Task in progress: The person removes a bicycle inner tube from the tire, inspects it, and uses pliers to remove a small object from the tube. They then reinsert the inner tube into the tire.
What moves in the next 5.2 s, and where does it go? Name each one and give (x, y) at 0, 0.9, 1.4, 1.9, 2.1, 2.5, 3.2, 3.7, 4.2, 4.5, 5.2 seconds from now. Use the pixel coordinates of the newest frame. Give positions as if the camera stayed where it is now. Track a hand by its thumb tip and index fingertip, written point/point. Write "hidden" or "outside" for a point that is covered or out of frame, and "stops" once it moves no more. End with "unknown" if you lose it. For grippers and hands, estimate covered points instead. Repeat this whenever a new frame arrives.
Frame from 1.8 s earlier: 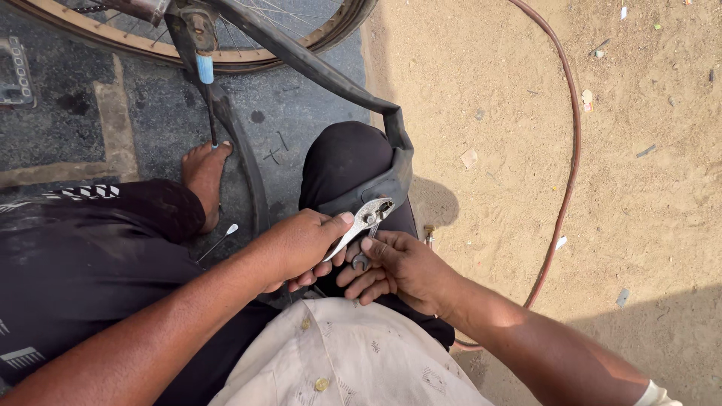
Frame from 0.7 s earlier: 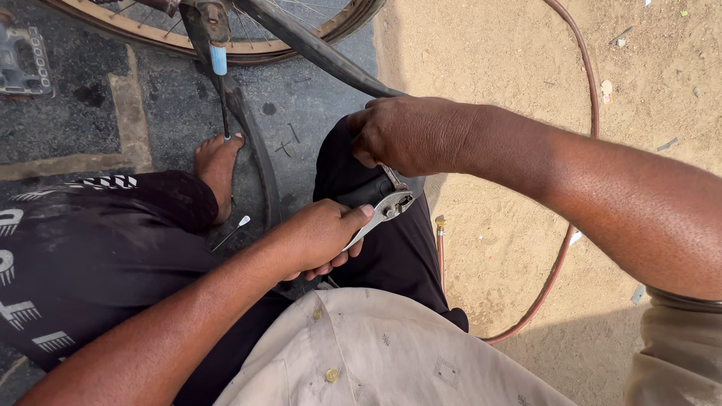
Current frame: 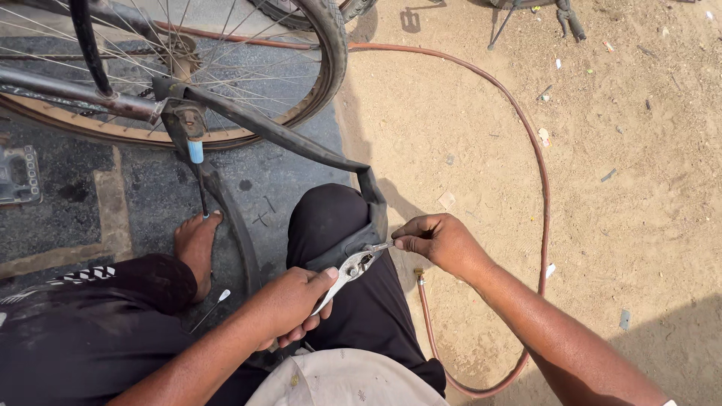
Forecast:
silver slip-joint pliers: (342, 280) (328, 287) (284, 250) (239, 231) (236, 240) (223, 250) (274, 254) (279, 257) (294, 253) (295, 251) (292, 239)
small open-end wrench: (386, 245) (402, 254) (367, 218) (397, 220) (409, 214) (381, 234) (330, 228) hidden hidden hidden hidden
black rubber inner tube: (370, 231) (368, 229) (338, 246) (320, 245) (324, 246) (324, 246) (329, 248) (330, 250) (330, 249) stops
left hand: (332, 270)/(322, 315) (323, 292)/(322, 319) (300, 280)/(273, 273) (254, 252)/(234, 251) (236, 262)/(222, 262) (224, 292)/(230, 293) (259, 280)/(241, 272) (260, 274)/(245, 270) (270, 262)/(258, 267) (271, 262)/(256, 263) (255, 238)/(252, 239)
right hand: (394, 242)/(395, 238) (409, 266)/(409, 263) (372, 223)/(344, 194) (386, 228)/(373, 196) (405, 224)/(394, 210) (378, 225)/(366, 221) (329, 231)/(325, 230) (324, 233)/(325, 230) (329, 231)/(329, 228) (331, 231)/(328, 226) (362, 234)/(335, 230)

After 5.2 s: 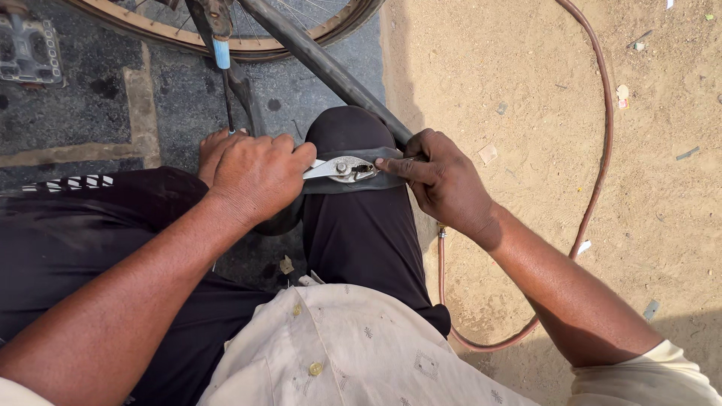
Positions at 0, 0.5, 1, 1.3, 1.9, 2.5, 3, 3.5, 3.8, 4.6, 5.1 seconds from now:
silver slip-joint pliers: (329, 169) (326, 165) (333, 164) (334, 164) (338, 164) stops
small open-end wrench: hidden (384, 182) (389, 151) (383, 155) (397, 161) (412, 167) (386, 158) hidden hidden hidden hidden
black rubber inner tube: (370, 178) (385, 162) (383, 173) (380, 173) (376, 173) (382, 167) (385, 172) (389, 171) (383, 170) stops
left hand: (292, 162)/(289, 162) (293, 165)/(291, 161) (297, 155)/(298, 155) (301, 152)/(297, 154) (302, 150)/(298, 155) (300, 149)/(298, 152) (304, 146)/(302, 150) (304, 138)/(301, 150) (302, 146)/(309, 143) (300, 149)/(310, 144) (298, 147)/(294, 153)
right hand: (405, 173)/(377, 163) (404, 215)/(392, 175) (402, 145)/(379, 150) (394, 148)/(370, 155) (414, 195)/(387, 170) (417, 178)/(410, 162) (400, 155)/(382, 152) (400, 152)/(382, 153) (401, 153)/(381, 154) (405, 149)/(384, 151) (407, 147)/(381, 150)

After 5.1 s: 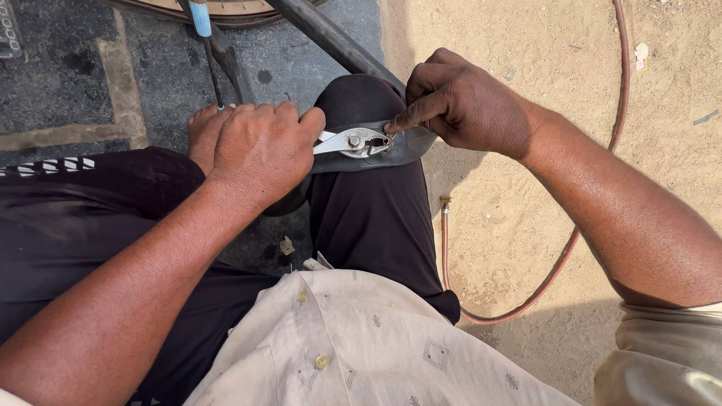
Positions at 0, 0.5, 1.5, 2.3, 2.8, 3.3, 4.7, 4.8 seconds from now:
right hand: (415, 125)/(388, 129) (424, 135)/(391, 134) (410, 135)/(397, 128) (426, 134)/(394, 136) (423, 141)/(393, 140) (422, 141)/(394, 140) (425, 142)/(394, 139) (425, 147)/(393, 142)

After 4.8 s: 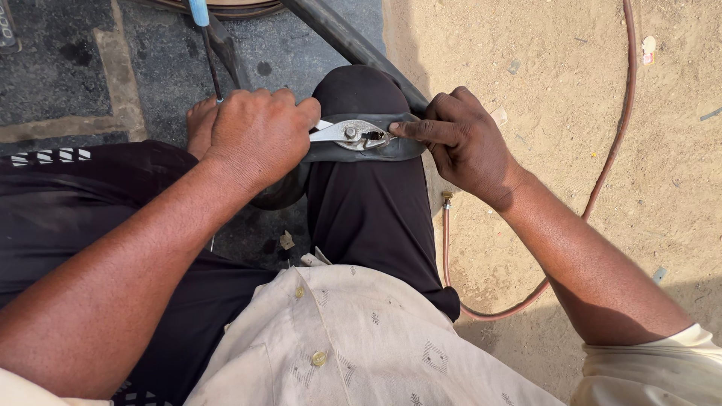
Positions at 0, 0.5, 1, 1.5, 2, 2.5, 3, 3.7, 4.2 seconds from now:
small open-end wrench: hidden (393, 144) (450, 125) (402, 131) (400, 137) (402, 135) (388, 138) (388, 138) (462, 105)
black rubber inner tube: (386, 144) (396, 129) (401, 135) (392, 144) (391, 148) (391, 147) (384, 145) (387, 132) (400, 133)
left hand: (298, 116)/(291, 122) (293, 118)/(290, 119) (296, 121)/(295, 120) (311, 125)/(301, 117) (324, 137)/(307, 120) (309, 129)/(298, 127) (298, 124)/(289, 130) (298, 119)/(291, 126) (311, 149)/(307, 130)
right hand: (425, 135)/(393, 129) (424, 170)/(400, 139) (461, 127)/(455, 119) (409, 124)/(404, 120) (407, 132)/(400, 129) (408, 131)/(401, 128) (419, 131)/(391, 128) (418, 147)/(393, 132) (470, 117)/(459, 100)

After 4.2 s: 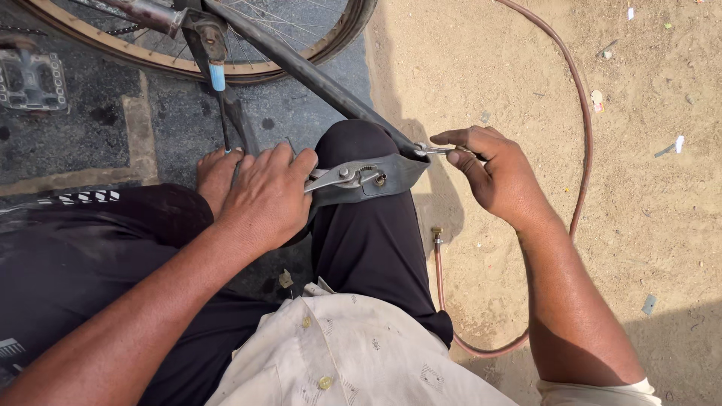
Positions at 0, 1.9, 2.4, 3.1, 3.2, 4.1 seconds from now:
silver slip-joint pliers: (333, 177) (156, 284) (152, 296) stops
black rubber inner tube: (388, 175) (508, 188) (479, 40) (465, 51) (472, 51) (450, 120)
left hand: (309, 190)/(305, 173) (189, 289)/(177, 287) (260, 269)/(253, 273) (216, 225)/(207, 220) (223, 225)/(200, 218) (255, 165)/(256, 152)
right hand: (447, 161)/(438, 147) (514, 128)/(535, 146) (523, 127)/(544, 136) (506, 111)/(526, 107) (504, 114)/(525, 108) (470, 161)/(484, 140)

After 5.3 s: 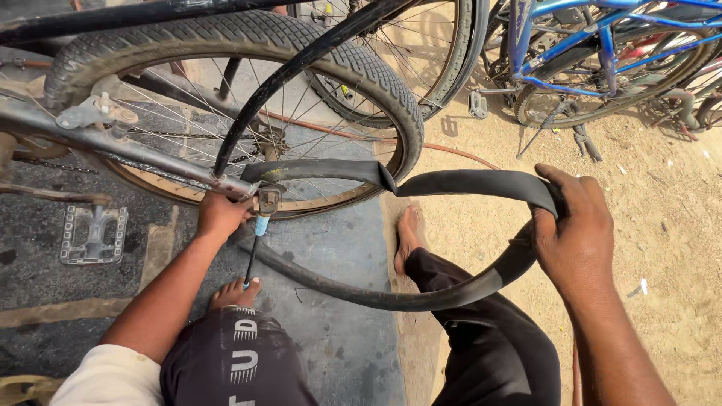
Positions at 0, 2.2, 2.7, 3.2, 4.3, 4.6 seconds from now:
black rubber inner tube: (496, 186) (346, 183) (354, 161) (351, 168) (342, 173) (335, 178)
right hand: (539, 203)/(545, 171) (378, 200)/(386, 190) (389, 158)/(398, 156) (380, 184)/(397, 182) (373, 224)/(368, 202) (378, 225)/(375, 207)

